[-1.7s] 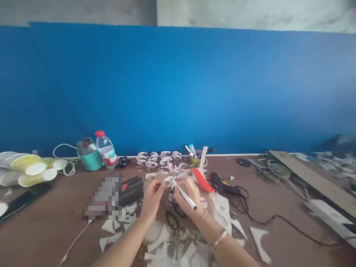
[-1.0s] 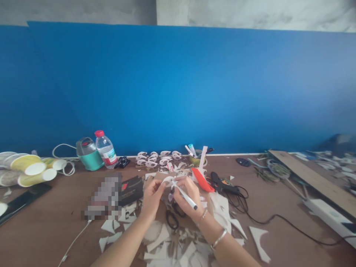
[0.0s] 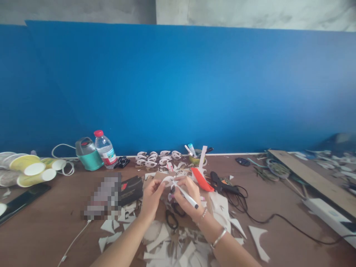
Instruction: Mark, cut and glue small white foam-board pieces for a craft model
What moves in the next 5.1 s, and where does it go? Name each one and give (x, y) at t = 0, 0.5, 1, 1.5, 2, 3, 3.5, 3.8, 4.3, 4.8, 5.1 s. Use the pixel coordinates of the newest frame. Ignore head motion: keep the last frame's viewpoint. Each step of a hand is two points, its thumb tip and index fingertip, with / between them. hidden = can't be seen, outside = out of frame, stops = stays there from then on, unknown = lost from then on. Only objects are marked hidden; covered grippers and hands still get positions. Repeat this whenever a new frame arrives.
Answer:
white marker pen with black end: (186, 195) (187, 195) (187, 195) (187, 195) (186, 195) (187, 195) (187, 195) (187, 195) (195, 193) (183, 193) (182, 192)
right hand: (178, 189)/(178, 189) (178, 187)/(179, 188) (178, 187)/(179, 187) (178, 187)/(179, 187) (179, 187)/(178, 187) (178, 186)/(178, 187) (178, 188)/(178, 188) (179, 188)/(178, 188) (185, 180)/(180, 180) (174, 190)/(172, 179) (175, 190)/(173, 179)

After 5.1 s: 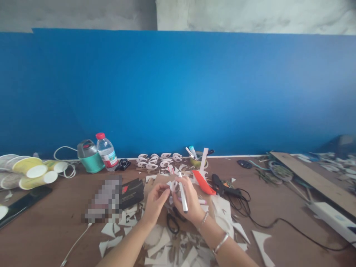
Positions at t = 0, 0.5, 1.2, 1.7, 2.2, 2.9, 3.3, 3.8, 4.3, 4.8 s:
left hand: (170, 189)/(170, 189) (169, 186)/(167, 192) (164, 184)/(163, 187) stops
right hand: (177, 193)/(174, 181) (175, 194)/(172, 182) (180, 193)/(178, 192) (179, 193)/(176, 192) (178, 193)/(176, 192) (179, 194)/(177, 193) stops

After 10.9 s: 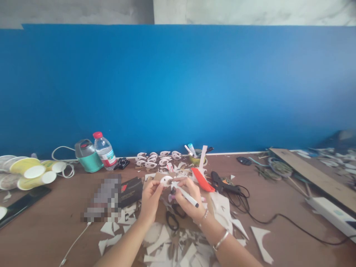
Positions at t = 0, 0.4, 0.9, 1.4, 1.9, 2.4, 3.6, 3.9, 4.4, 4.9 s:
white marker pen with black end: (187, 195) (187, 195) (187, 195) (188, 196) (191, 190) (179, 189) (188, 195) stops
right hand: (178, 190)/(178, 189) (178, 190)/(178, 190) (178, 191)/(178, 190) (178, 192)/(178, 191) (183, 181)/(178, 181) (177, 192)/(172, 184) (178, 190)/(178, 189) stops

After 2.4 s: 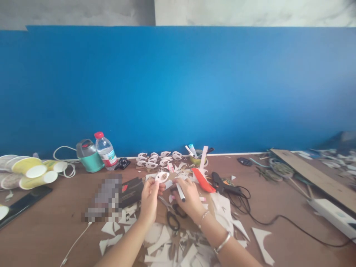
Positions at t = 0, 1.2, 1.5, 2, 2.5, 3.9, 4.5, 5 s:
white marker pen with black end: (180, 190) (188, 196) (187, 195) (187, 194) (189, 194) stops
right hand: (177, 193)/(172, 184) (178, 190)/(178, 189) (178, 190)/(177, 189) (178, 189)/(177, 188) (179, 188)/(179, 188) stops

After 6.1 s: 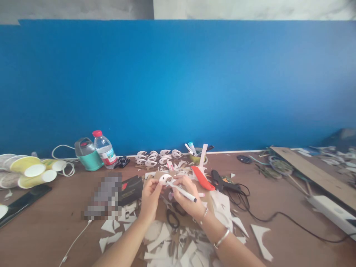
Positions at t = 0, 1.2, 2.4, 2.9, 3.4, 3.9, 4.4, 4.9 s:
right hand: (175, 188)/(174, 188) (177, 186)/(175, 186) (178, 186)/(178, 185) (179, 185)/(179, 187) (179, 185)/(180, 186) (180, 184)/(181, 186) (176, 189)/(174, 188) (176, 188)/(174, 188)

